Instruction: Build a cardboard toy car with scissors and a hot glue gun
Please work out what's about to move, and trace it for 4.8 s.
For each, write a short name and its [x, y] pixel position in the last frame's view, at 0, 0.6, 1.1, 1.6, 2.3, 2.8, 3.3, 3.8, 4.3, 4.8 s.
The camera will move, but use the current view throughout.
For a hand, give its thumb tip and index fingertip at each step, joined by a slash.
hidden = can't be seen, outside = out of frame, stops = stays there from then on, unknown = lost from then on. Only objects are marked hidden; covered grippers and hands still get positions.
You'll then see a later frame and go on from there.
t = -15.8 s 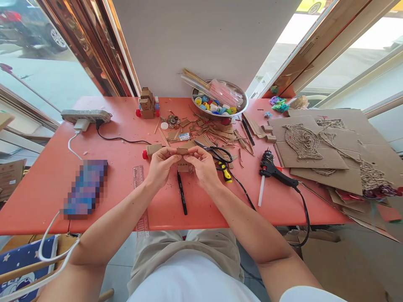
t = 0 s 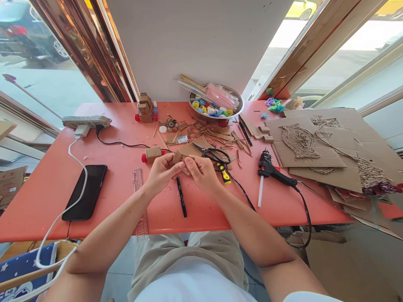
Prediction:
small brown cardboard piece: [180, 161] [179, 157] [181, 158] [180, 158] [182, 159] [185, 160] [192, 195] [193, 195] [178, 155] [178, 151]
left hand: [192, 164]/[173, 170] [182, 156]/[180, 155] [183, 158]/[185, 156] [183, 159]/[187, 157] [191, 171]/[187, 159] [181, 161]/[181, 163] [182, 150]/[185, 161] [180, 151]/[181, 158] [177, 147]/[176, 157] [179, 152]/[180, 160]
right hand: [181, 154]/[190, 171] [178, 163]/[179, 175] [179, 160]/[189, 174] [178, 161]/[188, 174] [177, 155]/[190, 172] [180, 161]/[176, 156] [182, 155]/[179, 156] [188, 201]/[182, 196] [170, 160]/[172, 155] [176, 155]/[171, 143]

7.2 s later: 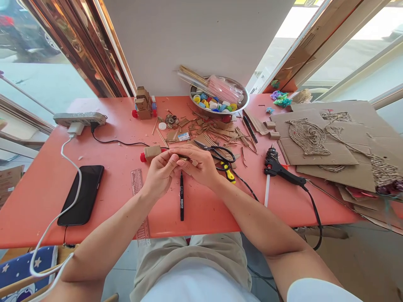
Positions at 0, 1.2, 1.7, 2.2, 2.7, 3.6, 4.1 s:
small brown cardboard piece: [181, 158] [179, 158] [177, 156] [178, 157] [190, 163] [189, 167] [186, 166]
left hand: [182, 153]/[178, 156] [176, 154]/[177, 151] [176, 161]/[166, 154] [179, 157]/[167, 160] [191, 160]/[182, 165] [187, 164]/[176, 174] [175, 148]/[163, 162]
right hand: [175, 161]/[163, 153] [171, 156]/[160, 153] [177, 159]/[166, 150] [175, 160]/[163, 157] [178, 168]/[184, 174] [168, 170]/[172, 180] [189, 173]/[179, 164]

